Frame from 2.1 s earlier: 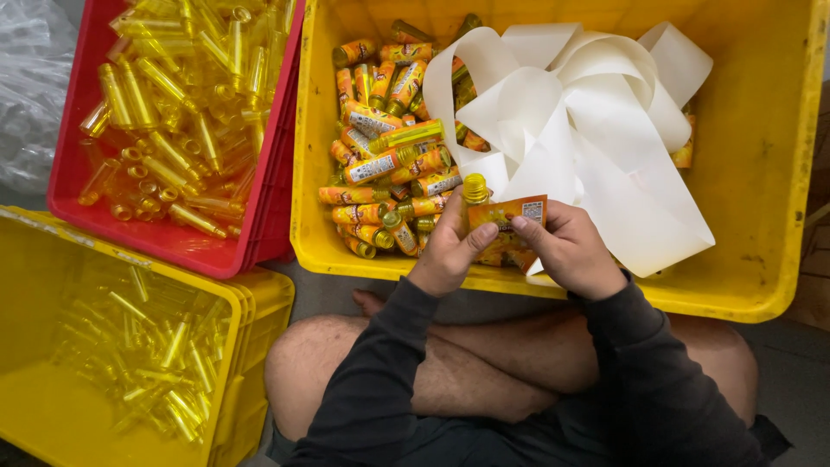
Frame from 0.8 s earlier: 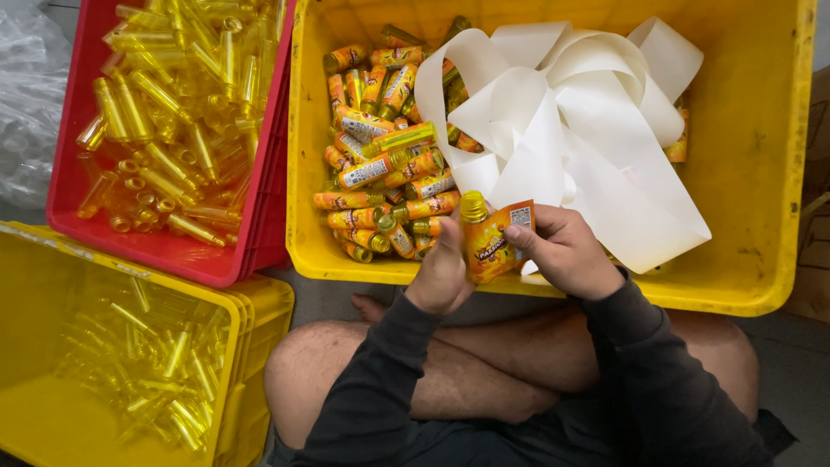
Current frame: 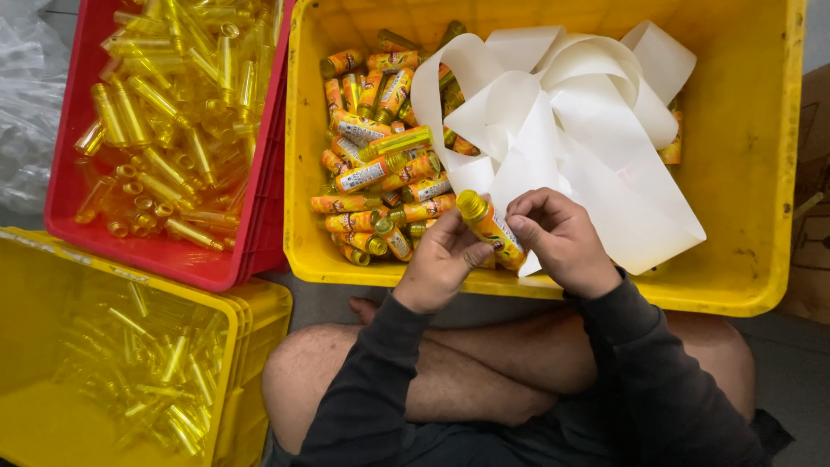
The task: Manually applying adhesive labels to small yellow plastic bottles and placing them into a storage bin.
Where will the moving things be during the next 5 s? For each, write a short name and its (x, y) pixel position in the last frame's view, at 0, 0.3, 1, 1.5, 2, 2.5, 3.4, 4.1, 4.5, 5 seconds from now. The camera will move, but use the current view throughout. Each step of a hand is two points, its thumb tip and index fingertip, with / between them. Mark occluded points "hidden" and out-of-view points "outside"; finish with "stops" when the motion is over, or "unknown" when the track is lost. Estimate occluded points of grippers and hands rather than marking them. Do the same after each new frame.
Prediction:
small yellow plastic bottle: (490, 230) (484, 226) (370, 165) (439, 143) stops
orange adhesive label: (495, 235) (489, 231) (369, 168) (438, 148) stops
white label backing strip: (571, 139) (571, 139) (571, 139) (564, 140) (544, 139) (552, 142) (553, 141) (558, 140) stops
orange adhesive label: hidden hidden hidden hidden (459, 199) (521, 197) (514, 206) (490, 204) (493, 228) (496, 236)
left hand: (492, 252)/(488, 203) (484, 245)/(482, 207) (401, 188)/(346, 137) (515, 263)/(499, 187) (457, 249)/(437, 203) (494, 233)/(495, 224) (489, 234)/(489, 226) (499, 235)/(502, 235) (484, 253)/(493, 252) (490, 262)/(487, 265)
right hand: (514, 223)/(518, 222) (504, 230)/(512, 211) (535, 198)/(575, 165) (547, 214)/(576, 162) (519, 269)/(574, 170) (547, 214)/(577, 175) (523, 225)/(543, 182) (491, 236)/(485, 215) (502, 240)/(493, 227) (497, 241)/(492, 229)

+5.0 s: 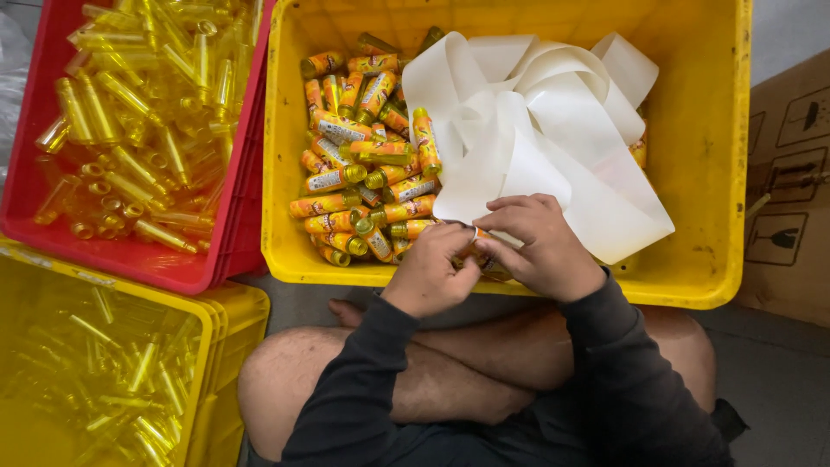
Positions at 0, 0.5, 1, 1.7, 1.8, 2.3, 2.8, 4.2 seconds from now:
orange adhesive label: (480, 235) (483, 250) (413, 227) (164, 182) (163, 149) (181, 127) (233, 152) (504, 204)
small yellow plastic bottle: hidden hidden hidden hidden hidden hidden (155, 206) (426, 190)
left hand: (474, 260)/(471, 264) (468, 254)/(475, 248) (402, 238)/(385, 183) (164, 232)/(127, 203) (192, 199)/(175, 180) (247, 164)/(234, 152) (128, 201)/(90, 179) (431, 207)/(422, 178)
right hand: (480, 240)/(475, 228) (538, 190)/(523, 197) (424, 276)/(443, 237) (176, 175)/(190, 185) (176, 149)/(186, 156) (183, 126)/(195, 125) (247, 165)/(239, 146) (510, 199)/(501, 187)

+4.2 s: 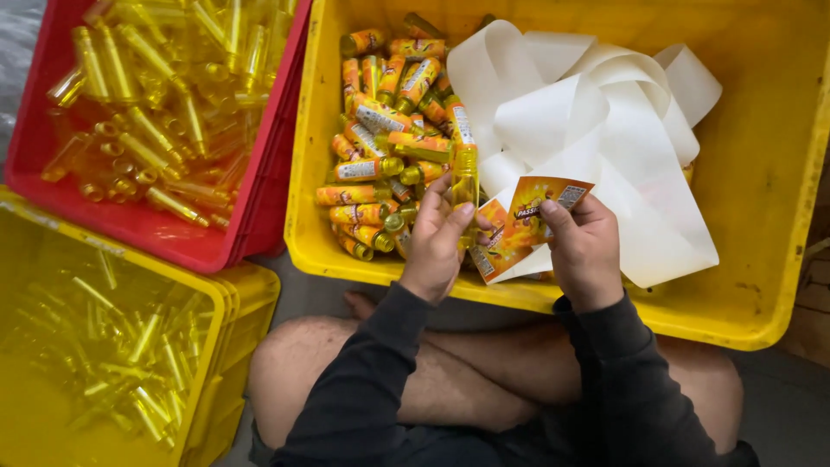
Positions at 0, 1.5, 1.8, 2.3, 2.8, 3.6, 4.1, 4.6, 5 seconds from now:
orange adhesive label: (545, 210) (509, 221) (506, 223) (506, 224) (506, 222) (501, 215) (496, 218) (498, 217) (507, 210)
small yellow plastic bottle: (464, 188) (478, 191) (479, 194) (482, 195) (485, 201) (477, 199) (473, 205) (479, 202) (483, 201)
left hand: (469, 206)/(460, 174) (470, 208)/(478, 175) (471, 213)/(481, 179) (474, 219)/(489, 182) (498, 235)/(498, 188) (506, 258)/(481, 179) (474, 213)/(476, 175) (482, 214)/(487, 179) (509, 261)/(495, 172)
right hand: (552, 205)/(543, 192) (513, 215)/(509, 211) (511, 215)/(509, 213) (510, 217)/(508, 216) (510, 217)/(508, 218) (522, 209)/(519, 184) (517, 211)/(516, 183) (515, 210)/(514, 182) (521, 204)/(523, 178)

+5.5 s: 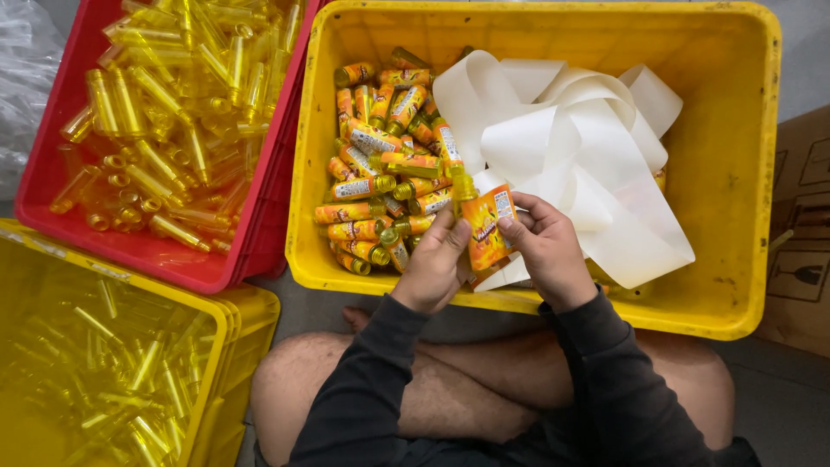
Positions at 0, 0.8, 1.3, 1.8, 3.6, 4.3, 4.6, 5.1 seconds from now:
orange adhesive label: (489, 226) (489, 232) (488, 227) (483, 224) (393, 222) stops
small yellow plastic bottle: (471, 214) (483, 228) (480, 221) (474, 219) (391, 226) stops
large yellow plastic bin: (534, 162) (534, 162) (534, 162) (534, 162) (522, 176) (500, 178) (491, 163) (498, 155)
left hand: (464, 225)/(477, 195) (481, 245)/(483, 215) (475, 235)/(480, 210) (486, 239)/(476, 207) (481, 305)/(468, 283) (468, 344)/(462, 288) (458, 326)/(458, 282) (464, 332)/(472, 293)

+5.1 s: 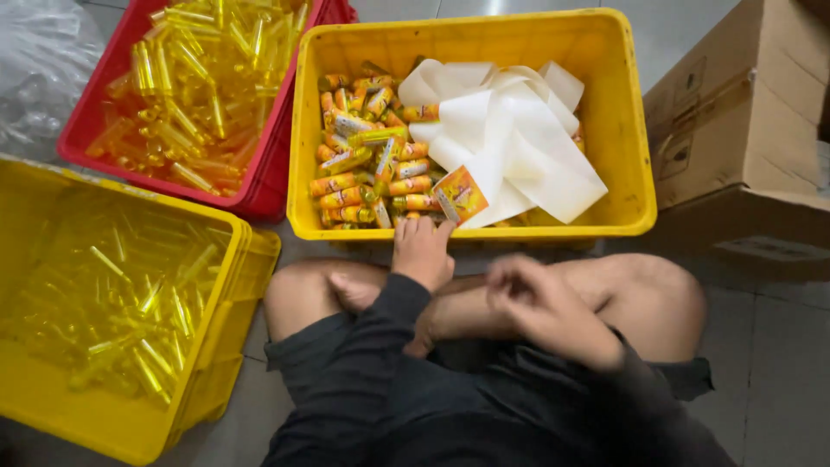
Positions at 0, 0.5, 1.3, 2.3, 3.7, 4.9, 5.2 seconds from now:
white label backing strip: (506, 140) (511, 145) (507, 153) (513, 141) (511, 148) (516, 154) (516, 154)
large yellow plastic bin: (467, 130) (482, 153) stops
orange adhesive label: (459, 196) (462, 195) (473, 186) (484, 165) (462, 187) (394, 231) (306, 180)
left hand: (444, 255)/(449, 224) (452, 217)/(437, 173) (456, 212)/(451, 183) (463, 189)/(460, 191) (458, 207)/(464, 170) (388, 244)/(361, 210) (293, 216)/(269, 195)
right hand: (494, 311)/(491, 287) (482, 215)/(494, 175) (491, 208)/(517, 168) (465, 196)/(464, 167) (470, 189)/(462, 186) (402, 238)/(402, 236) (318, 182)/(325, 198)

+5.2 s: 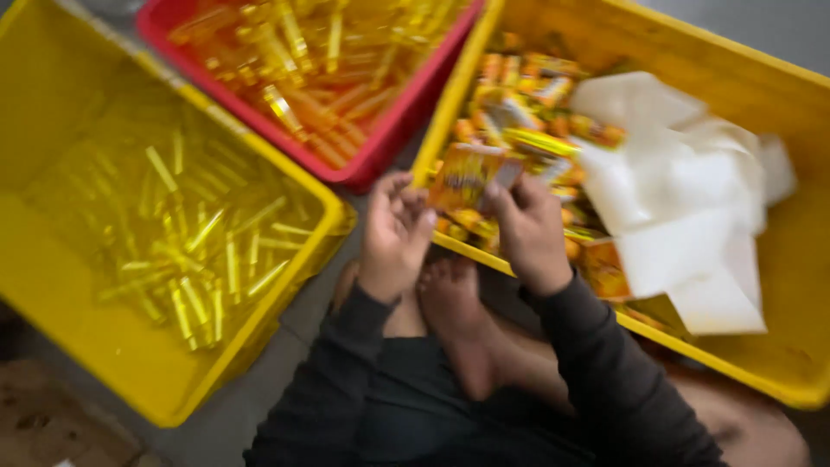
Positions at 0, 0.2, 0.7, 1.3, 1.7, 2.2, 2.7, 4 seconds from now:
orange adhesive label: (472, 180) (395, 99) (358, 42) (544, 136) (681, 258) (674, 258) (671, 247) (649, 254)
small yellow plastic bottle: hidden hidden hidden (430, 92) (591, 207) (645, 245) (623, 232) (610, 214)
left hand: (433, 215)/(410, 177) (347, 130)/(333, 107) (328, 84)/(320, 84) (444, 111)/(425, 82) (587, 220)/(591, 197) (643, 262)/(641, 220) (621, 245)/(619, 214) (596, 229)/(601, 190)
right hand: (485, 189)/(484, 210) (407, 106)/(406, 116) (367, 60)/(363, 50) (550, 159)/(546, 132) (686, 275)/(693, 253) (682, 276)/(680, 256) (678, 262)/(677, 241) (654, 260)/(655, 244)

